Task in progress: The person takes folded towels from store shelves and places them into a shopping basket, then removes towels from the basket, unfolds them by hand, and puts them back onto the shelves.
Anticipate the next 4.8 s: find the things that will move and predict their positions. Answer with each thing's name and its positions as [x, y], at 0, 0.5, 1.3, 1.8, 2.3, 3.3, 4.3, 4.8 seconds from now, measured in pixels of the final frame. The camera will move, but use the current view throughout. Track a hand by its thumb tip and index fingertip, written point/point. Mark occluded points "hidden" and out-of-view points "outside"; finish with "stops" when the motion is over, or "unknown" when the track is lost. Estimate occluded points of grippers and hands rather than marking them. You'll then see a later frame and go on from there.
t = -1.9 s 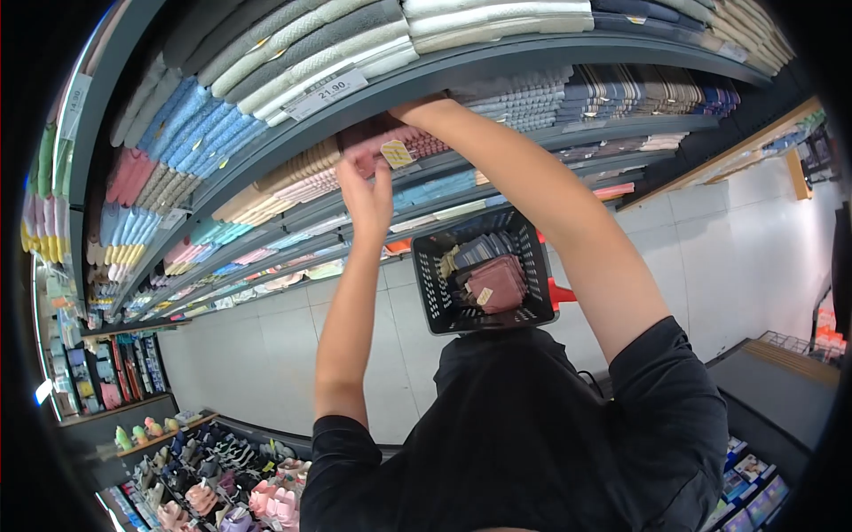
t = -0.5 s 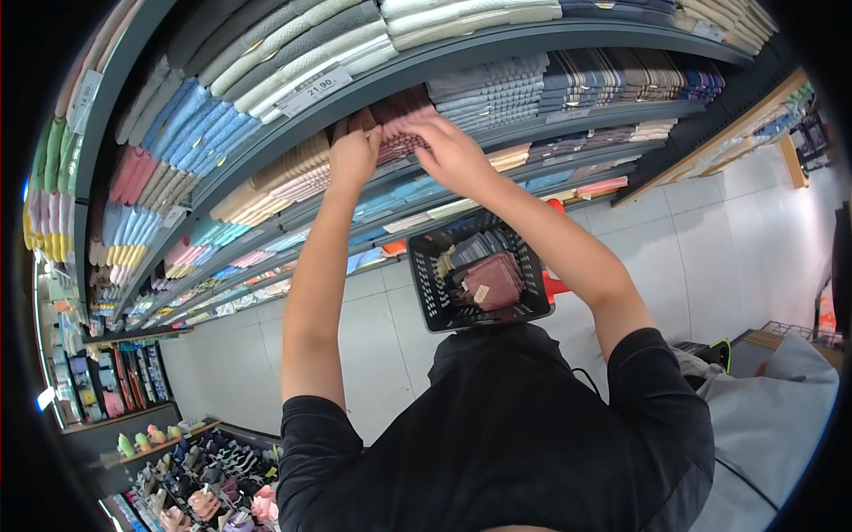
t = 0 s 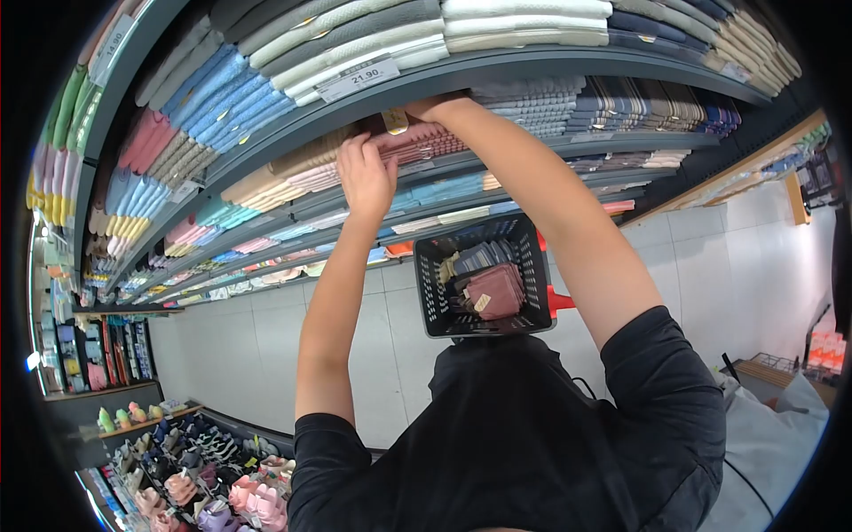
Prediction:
dusty pink folded towel: [494, 291] [494, 291] [494, 291] [494, 291] [494, 291] [485, 291] [450, 300] [425, 278]
left hand: [394, 158]/[380, 140] [371, 151]/[360, 141] [382, 195]/[364, 173] [445, 349]/[436, 341] [445, 353]/[441, 347] [446, 362]/[444, 357] [435, 302]/[437, 293] [392, 285]/[390, 277]
right hand: [390, 96]/[389, 68] [390, 80]/[398, 58] [368, 107]/[376, 92] [519, 318]/[520, 309] [505, 328]/[506, 323] [477, 289]/[478, 284] [459, 292]/[458, 282] [437, 281]/[437, 265]

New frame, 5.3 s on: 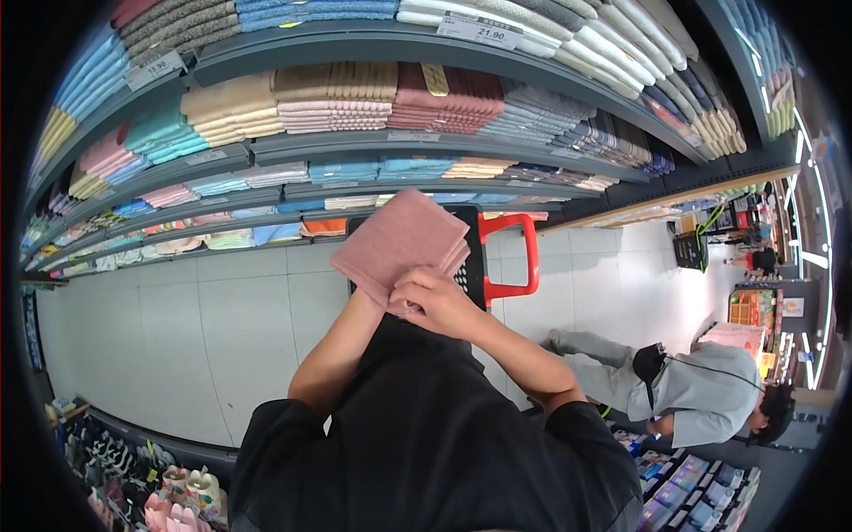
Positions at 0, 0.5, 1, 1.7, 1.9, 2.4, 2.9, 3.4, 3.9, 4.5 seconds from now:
dusty pink folded towel: [402, 246] [397, 265] [392, 267] [417, 263] [426, 251] [427, 244] [402, 226] [392, 235] [391, 236] [425, 243]
left hand: [398, 226]/[425, 225] [374, 230]/[403, 224] [324, 244]/[362, 233] [358, 227]/[397, 236] [393, 268]/[398, 250] [376, 219]/[403, 215] [376, 219]/[390, 212] [370, 231]/[379, 219] [358, 230]/[378, 221] [392, 238]/[394, 222]
right hand: [408, 310]/[400, 300] [449, 235]/[448, 227] [452, 236]/[457, 240] [453, 250]/[445, 240] [463, 244]/[456, 232] [474, 233]/[461, 236] [457, 246]/[442, 243] [456, 243]/[451, 222] [457, 253]/[444, 253] [469, 247]/[459, 225]

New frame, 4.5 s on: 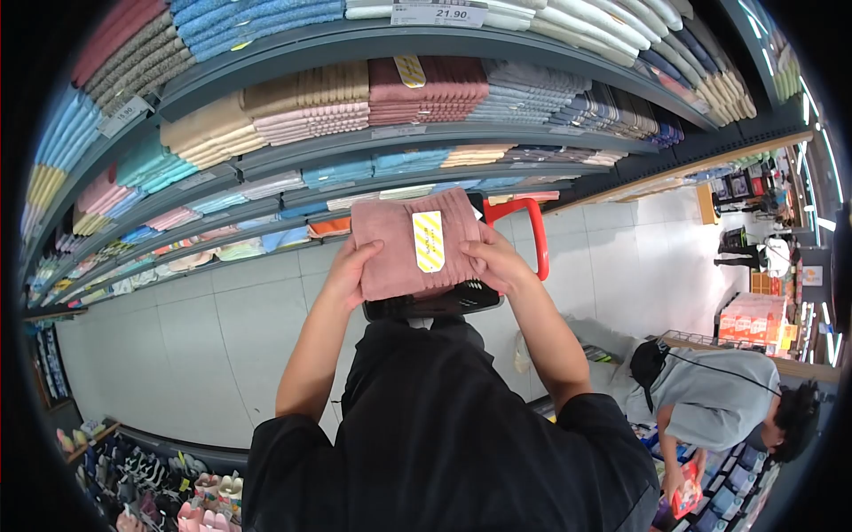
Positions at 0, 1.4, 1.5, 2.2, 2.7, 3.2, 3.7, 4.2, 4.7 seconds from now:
dusty pink folded towel: [417, 243] [415, 84] [415, 84] [427, 82] [431, 80] [422, 80] [410, 82] [413, 82] [427, 80]
left hand: [380, 243]/[383, 224] [398, 46]/[388, 34] [398, 42]/[389, 29] [419, 85]/[432, 56] [429, 91]/[425, 57] [437, 47]/[427, 32] [415, 36]/[404, 20] [412, 49]/[401, 27] [401, 83]/[401, 55]
right hand: [462, 244]/[451, 221] [465, 55]/[463, 50] [465, 57]/[464, 50] [457, 96]/[457, 83] [458, 94]/[458, 69] [450, 95]/[457, 70] [424, 53]/[432, 33] [447, 61]/[449, 51] [448, 106]/[453, 96]

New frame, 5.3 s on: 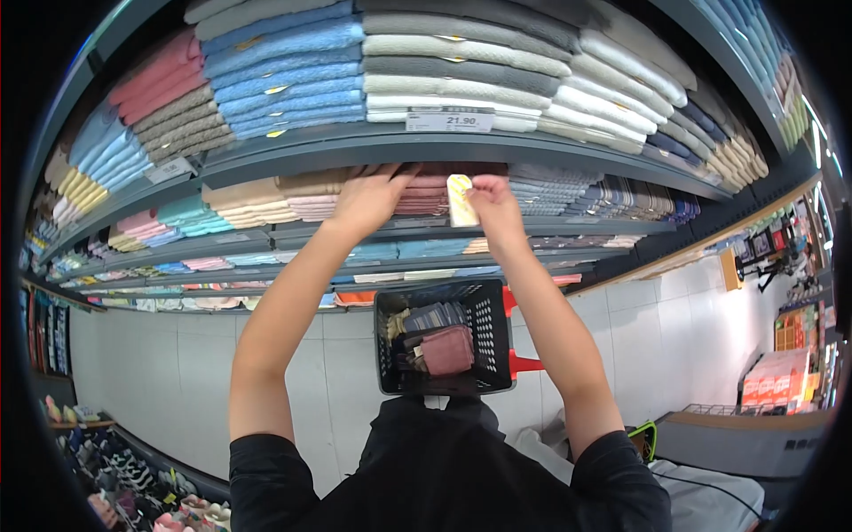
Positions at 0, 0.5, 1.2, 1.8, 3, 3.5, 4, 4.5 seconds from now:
left hand: [396, 188]/[417, 165] [395, 190]/[415, 169] [392, 184]/[412, 162] [403, 221]/[403, 181] [413, 404]/[410, 401] [440, 420]/[436, 418] [450, 413]/[447, 409] [449, 406]/[447, 400]
right hand: [469, 189]/[467, 181] [453, 179]/[448, 164] [480, 184]/[477, 157] [473, 243]/[481, 207] [457, 382]/[459, 377] [455, 375]/[453, 368] [437, 340]/[434, 335] [451, 363]/[450, 358]

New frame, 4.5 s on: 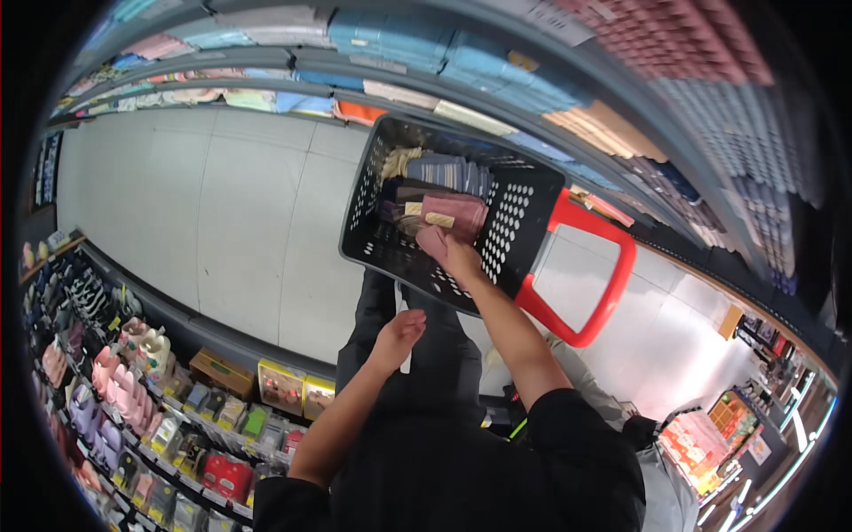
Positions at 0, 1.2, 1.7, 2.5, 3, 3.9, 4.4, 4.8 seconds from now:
dusty pink folded towel: [434, 243] [468, 421] [422, 437] [475, 435] [517, 457] [418, 463] [381, 469] [227, 514]
left hand: [419, 327]/[420, 314] [391, 412]/[419, 335] [408, 403]/[412, 327] [414, 372]/[418, 308] [463, 406]/[465, 328] [328, 403]/[389, 371] [249, 404]/[274, 354] [169, 252]/[120, 161]
right hand: [448, 253]/[449, 245] [550, 348]/[529, 300] [547, 355]/[611, 303] [554, 401]/[573, 370] [476, 428]/[503, 420] [507, 404]/[526, 379] [494, 397]/[520, 339] outside

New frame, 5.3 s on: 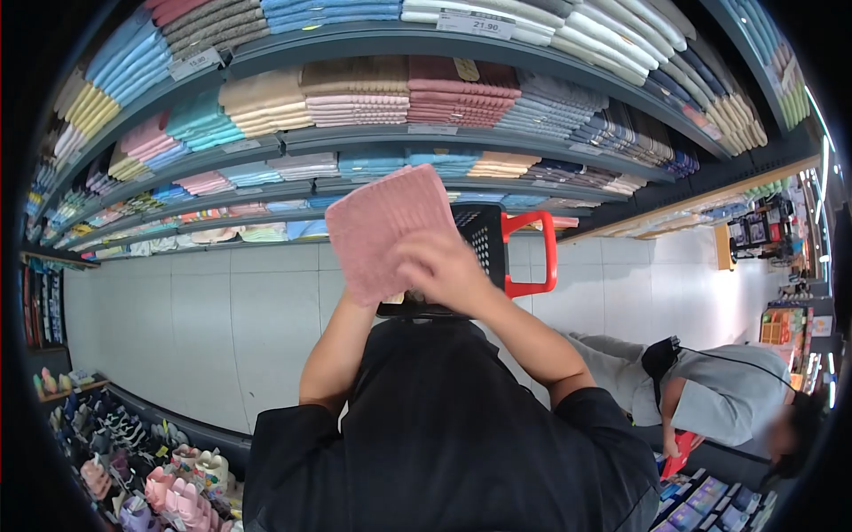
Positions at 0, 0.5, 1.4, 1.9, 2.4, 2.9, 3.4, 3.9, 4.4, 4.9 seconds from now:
dusty pink folded towel: [394, 229] [406, 239] [427, 241] [421, 266] [432, 217] [427, 198] [440, 86] [460, 76] [456, 77] [466, 73]
left hand: [362, 218]/[395, 201] [343, 213]/[382, 201] [399, 232]/[405, 215] [402, 244]/[415, 234] [386, 216]/[396, 208] [384, 202]/[384, 180] [396, 63]/[401, 58] [428, 32]/[433, 33] [429, 45]/[425, 34] [436, 57]/[428, 47]
right hand: [407, 271]/[402, 253] [452, 233]/[444, 216] [479, 218]/[459, 206] [468, 231]/[444, 229] [467, 205]/[458, 198] [467, 194]/[460, 179] [480, 64]/[475, 59] [500, 39]/[506, 29] [496, 46]/[503, 36] [480, 93]/[485, 78]

